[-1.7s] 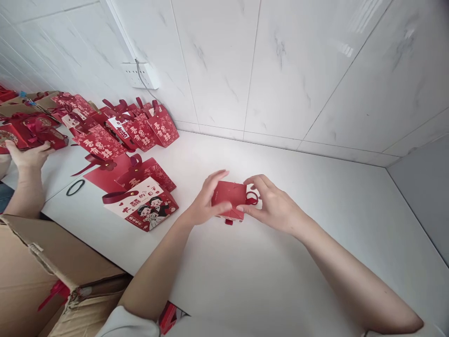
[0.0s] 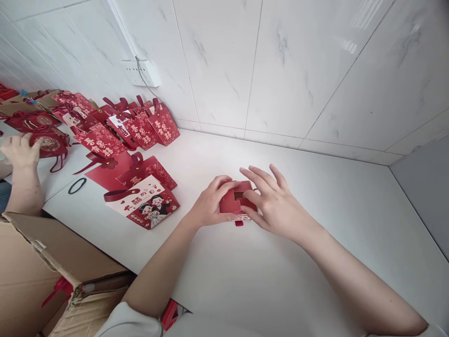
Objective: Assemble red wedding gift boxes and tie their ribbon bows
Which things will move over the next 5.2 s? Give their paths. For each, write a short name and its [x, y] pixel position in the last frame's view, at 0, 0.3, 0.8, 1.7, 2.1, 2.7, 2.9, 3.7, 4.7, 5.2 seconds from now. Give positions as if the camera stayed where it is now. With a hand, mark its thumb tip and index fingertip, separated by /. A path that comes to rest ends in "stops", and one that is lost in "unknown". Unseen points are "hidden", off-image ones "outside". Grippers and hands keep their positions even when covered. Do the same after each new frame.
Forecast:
red gift box with ribbon bow: [237, 201] [236, 202] [237, 205] [242, 205] [242, 204] [242, 205] stops
left hand: [243, 219]/[241, 184] [244, 221]/[243, 185] [234, 204]/[241, 182] [246, 219]/[240, 183] [243, 215]/[242, 184] [242, 207]/[238, 188] [241, 212]/[248, 200] [241, 209]/[243, 200] [242, 211]/[244, 201] [244, 212]/[245, 200]
right hand: [246, 204]/[247, 201] [245, 207]/[246, 202] [253, 215]/[247, 220] [244, 203]/[241, 196] [249, 183]/[254, 188] [248, 195]/[248, 197] [252, 194]/[245, 195] [265, 197]/[251, 196] [252, 201]/[250, 210] [250, 208]/[246, 209]

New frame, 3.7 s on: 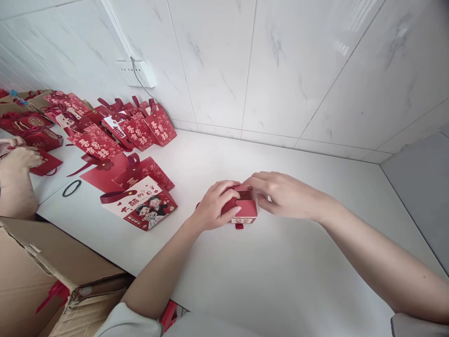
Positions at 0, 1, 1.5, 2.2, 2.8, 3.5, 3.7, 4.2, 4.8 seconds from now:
left hand: [238, 208]/[240, 200] [239, 210]/[241, 201] [241, 211]/[242, 199] [243, 213]/[244, 202] [244, 212]/[242, 200] [244, 213]/[242, 201] [245, 212]/[243, 201] [248, 216]/[243, 193] [240, 229]/[228, 173]
right hand: [261, 196]/[247, 196] [248, 201]/[247, 209] [247, 208]/[243, 209] [252, 191]/[244, 187] [246, 196]/[247, 192] [248, 198]/[246, 190] [248, 198]/[246, 190] [245, 199]/[238, 194] [247, 194]/[246, 179]

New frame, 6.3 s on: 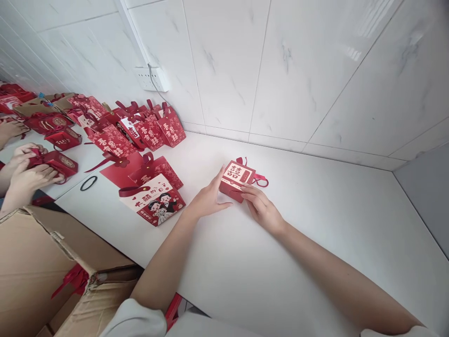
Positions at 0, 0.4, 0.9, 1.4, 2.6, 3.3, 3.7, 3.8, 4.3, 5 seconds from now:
red gift box with ribbon bow: [237, 181] [237, 184] [237, 188] [234, 189] [241, 185] [235, 188] [235, 188] [235, 188] [234, 201] [234, 209]
left hand: [232, 204]/[225, 167] [235, 199]/[227, 174] [227, 185]/[223, 185] [222, 193]/[225, 200] [232, 207]/[226, 209] unknown
right hand: [248, 204]/[240, 196] [249, 200]/[245, 192] [252, 203]/[246, 203] [246, 217]/[241, 216] [252, 202]/[256, 191] unknown

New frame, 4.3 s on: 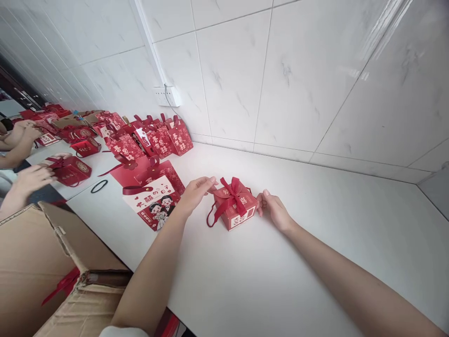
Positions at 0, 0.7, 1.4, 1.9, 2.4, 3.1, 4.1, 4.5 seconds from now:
red gift box with ribbon bow: [235, 205] [235, 212] [235, 213] [235, 213] [238, 213] [236, 212] stops
left hand: [214, 176]/[218, 182] [233, 204]/[234, 195] [218, 214]/[222, 215] [214, 189]/[210, 202] [234, 204]/[242, 201] [232, 205]/[231, 205] [235, 202]/[233, 201] [234, 205]/[236, 203]
right hand: [265, 190]/[258, 207] [258, 213]/[252, 205] [255, 230]/[247, 202] [257, 228]/[248, 201] [255, 229]/[245, 203] [254, 219]/[244, 206] [254, 215]/[245, 206] [254, 215]/[245, 206]

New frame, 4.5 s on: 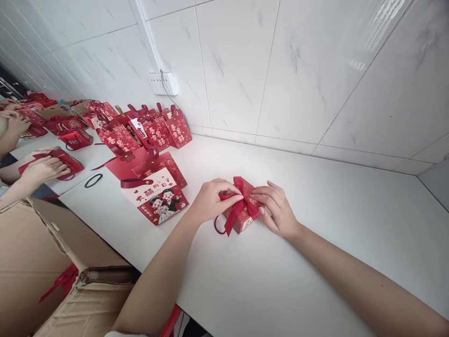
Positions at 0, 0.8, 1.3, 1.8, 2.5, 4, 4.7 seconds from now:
red gift box with ribbon bow: [241, 206] [242, 208] [241, 207] [239, 205] [240, 207] [241, 198] [225, 207]
left hand: [241, 198]/[242, 196] [233, 197]/[224, 204] [225, 210]/[210, 215] [226, 190]/[226, 216] [226, 217]/[216, 222] [222, 174]/[220, 186] [216, 173]/[211, 180]
right hand: [260, 208]/[251, 199] [260, 209]/[251, 201] [258, 208]/[251, 198] [258, 208]/[252, 198] [261, 210]/[251, 198] [274, 185]/[263, 200] [276, 184]/[259, 181]

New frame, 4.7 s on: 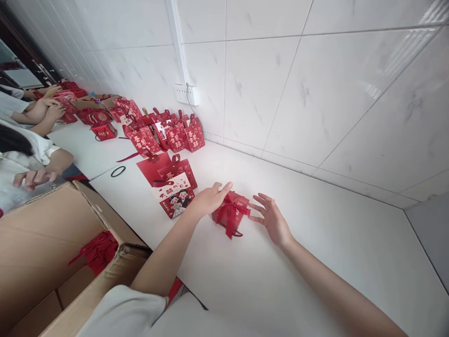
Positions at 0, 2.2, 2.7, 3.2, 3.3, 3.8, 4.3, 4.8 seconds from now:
red gift box with ribbon bow: [230, 212] hidden hidden [86, 273] [86, 273] hidden hidden hidden
gift box with cartoon wedding couple: [175, 196] [175, 196] [175, 196] [175, 196] [175, 196] [189, 202] [250, 212] [255, 206]
right hand: [273, 200]/[260, 194] [275, 225]/[270, 225] [274, 225]/[268, 226] [269, 223]/[264, 226] [267, 223]/[262, 227] [265, 225]/[261, 231] [283, 198]/[274, 197] [256, 184]/[256, 188]

